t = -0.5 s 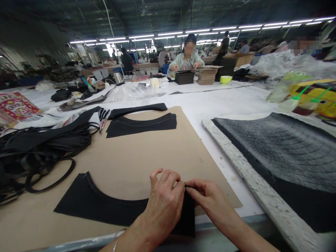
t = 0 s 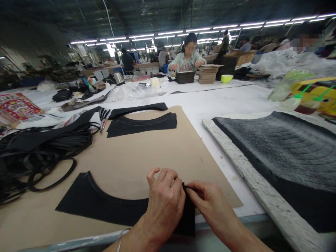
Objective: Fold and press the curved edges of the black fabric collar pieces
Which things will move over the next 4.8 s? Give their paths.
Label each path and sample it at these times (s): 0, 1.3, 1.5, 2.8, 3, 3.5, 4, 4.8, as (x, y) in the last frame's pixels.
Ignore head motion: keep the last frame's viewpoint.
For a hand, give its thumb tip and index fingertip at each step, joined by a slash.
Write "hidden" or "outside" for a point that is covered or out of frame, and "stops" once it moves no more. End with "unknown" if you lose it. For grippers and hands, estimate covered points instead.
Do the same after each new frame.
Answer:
black curved fabric collar piece: (128, 211) (130, 211) (130, 211) (133, 206) (133, 205) (133, 206) (132, 206) (132, 210)
left hand: (180, 181)/(183, 189) (181, 183)/(184, 192) (177, 179)/(181, 184) (188, 183)/(190, 183) (188, 182)/(189, 184) (189, 179)/(187, 184) (166, 182)/(172, 182) (160, 206)/(168, 192)
right hand: (187, 188)/(181, 197) (188, 189)/(185, 199) (189, 188)/(185, 196) (191, 183)/(186, 188) (191, 183)/(186, 187) (191, 184)/(185, 188) (198, 177)/(194, 171) (184, 199)/(172, 185)

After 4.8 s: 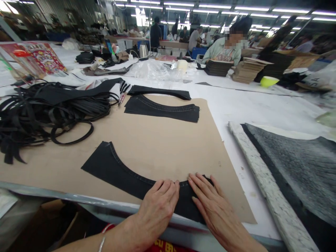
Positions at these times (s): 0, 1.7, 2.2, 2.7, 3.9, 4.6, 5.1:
black curved fabric collar piece: (144, 190) (150, 192) (135, 184) (159, 151) (167, 112) stops
left hand: (170, 195)/(180, 185) (113, 167)/(117, 164) (104, 160)/(104, 157) (118, 127)/(118, 127) (174, 127)/(176, 125) (313, 207)/outside (309, 205)/outside
right hand: (196, 197)/(187, 180) (183, 196)/(176, 175) unknown

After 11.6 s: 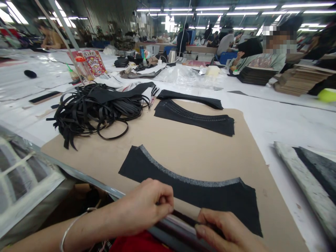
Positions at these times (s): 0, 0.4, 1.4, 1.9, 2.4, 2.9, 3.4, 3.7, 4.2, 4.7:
thin black fabric strip: (185, 218) (188, 186) (185, 182) (185, 182) (185, 182) (193, 183) (189, 181) (188, 181) (184, 180) (184, 180)
left hand: (169, 208)/(169, 216) (175, 180)/(176, 182) (173, 176)/(176, 179) (173, 176)/(176, 179) (173, 174)/(176, 179) (182, 182)/(192, 181) (185, 191)/(199, 188) (184, 193)/(198, 189) (197, 200)/(212, 190) (198, 196)/(211, 190)
right hand: (195, 223)/(207, 243) (201, 187)/(206, 200) (198, 182)/(200, 193) (197, 182)/(199, 192) (199, 183)/(200, 191) (198, 184)/(204, 186) (228, 191)/(229, 195) (227, 189)/(224, 192) (230, 188)/(235, 187) (240, 187)/(238, 189)

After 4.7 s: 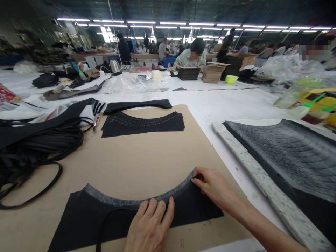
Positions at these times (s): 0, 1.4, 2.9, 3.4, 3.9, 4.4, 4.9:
thin black fabric strip: (142, 206) (146, 207) (132, 211) (131, 212) (129, 212) (138, 208) (140, 207)
left hand: (162, 215)/(173, 198) (157, 226)/(157, 214) (98, 207)/(103, 203) (97, 206)/(102, 201) (99, 205)/(101, 197) (83, 197)/(88, 191) (80, 197)/(89, 192)
right hand: (196, 179)/(195, 183) (161, 202)/(158, 203) unknown

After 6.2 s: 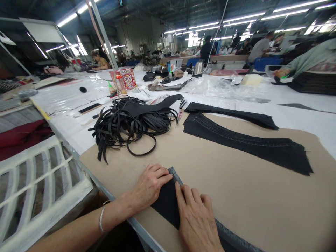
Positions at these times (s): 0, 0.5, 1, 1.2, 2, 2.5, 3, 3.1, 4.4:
black curved fabric collar piece: (220, 235) (220, 235) (217, 235) (217, 233) (213, 231) (213, 231) (213, 231) (213, 231) outside
left hand: (164, 179)/(174, 178) (170, 172)/(180, 167) (170, 178)/(176, 175) (169, 177)/(175, 178) (162, 169)/(173, 180) (162, 168)/(172, 175) (160, 162)/(168, 164) (167, 170)/(177, 173) (174, 192)/(186, 198)
right hand: (187, 205)/(176, 183) (180, 186)/(178, 176) (180, 182)/(178, 180) (179, 182)/(178, 178) (181, 193)/(172, 185) (180, 194)/(173, 181) (180, 194)/(173, 181) (181, 193)/(173, 181) (196, 211)/(190, 211)

